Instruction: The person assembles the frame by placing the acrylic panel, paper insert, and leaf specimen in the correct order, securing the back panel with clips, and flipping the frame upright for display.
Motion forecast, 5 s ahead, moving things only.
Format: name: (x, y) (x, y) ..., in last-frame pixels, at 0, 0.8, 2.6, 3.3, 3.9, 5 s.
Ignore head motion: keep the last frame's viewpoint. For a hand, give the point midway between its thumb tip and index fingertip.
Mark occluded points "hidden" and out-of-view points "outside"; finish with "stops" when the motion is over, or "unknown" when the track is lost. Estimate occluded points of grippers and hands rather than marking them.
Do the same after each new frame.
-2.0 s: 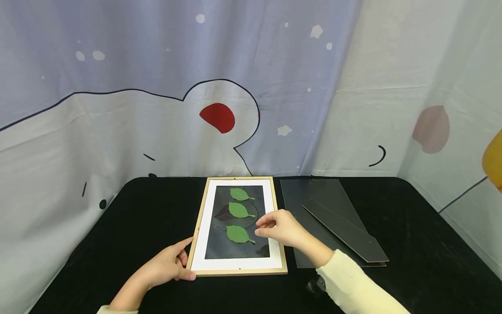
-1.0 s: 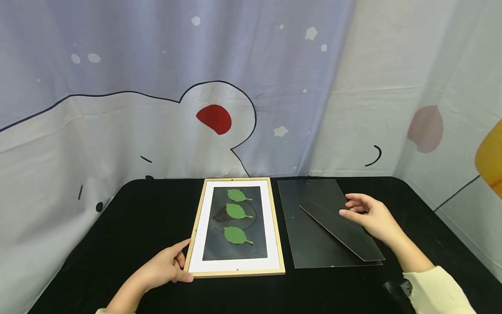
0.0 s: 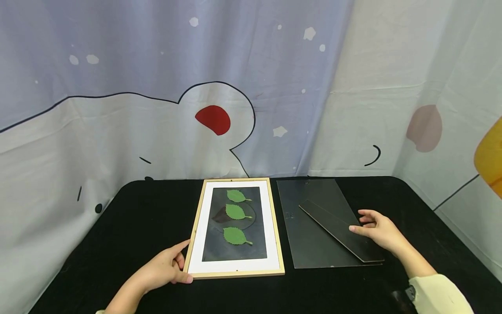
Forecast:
black back panel with stand: (322, 222) (322, 222) (322, 222) (323, 220) (323, 219) (309, 210)
right hand: (350, 219) (351, 227) (353, 228) (354, 225) (354, 223) (339, 215)

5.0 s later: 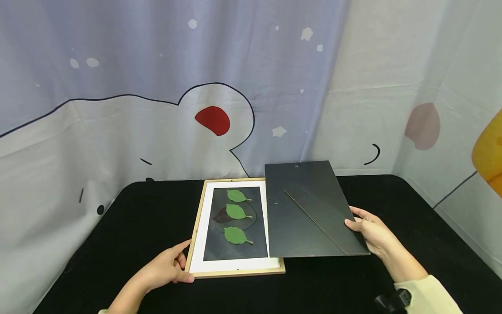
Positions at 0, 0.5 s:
black back panel with stand: (308, 208) (277, 207)
right hand: (339, 214) (308, 211)

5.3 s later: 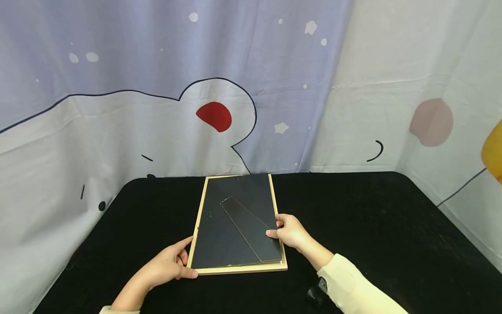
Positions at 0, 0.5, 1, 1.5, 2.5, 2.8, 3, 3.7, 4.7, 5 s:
left hand: (194, 254) (194, 254) (195, 254) (196, 254) (199, 247) stops

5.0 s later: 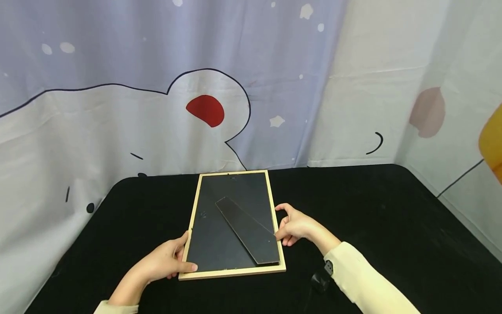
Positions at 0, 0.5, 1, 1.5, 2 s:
left hand: (192, 246) (192, 246) (195, 248) (215, 249) (229, 255)
right hand: (271, 222) (271, 223) (273, 226) (276, 240) (275, 241)

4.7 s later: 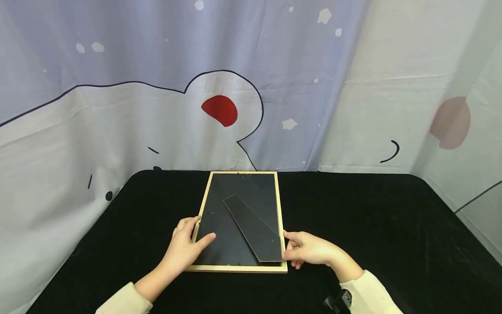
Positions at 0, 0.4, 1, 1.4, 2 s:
left hand: (207, 225) (202, 235) stops

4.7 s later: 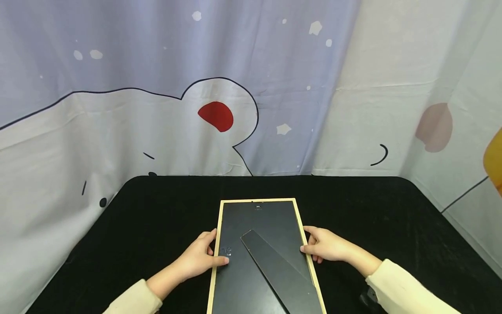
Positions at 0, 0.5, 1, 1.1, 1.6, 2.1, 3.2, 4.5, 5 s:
left hand: (222, 243) (223, 232) stops
right hand: (297, 237) (295, 227) (294, 228) (294, 228) (293, 228) (293, 228) (293, 226) (294, 225) (284, 210)

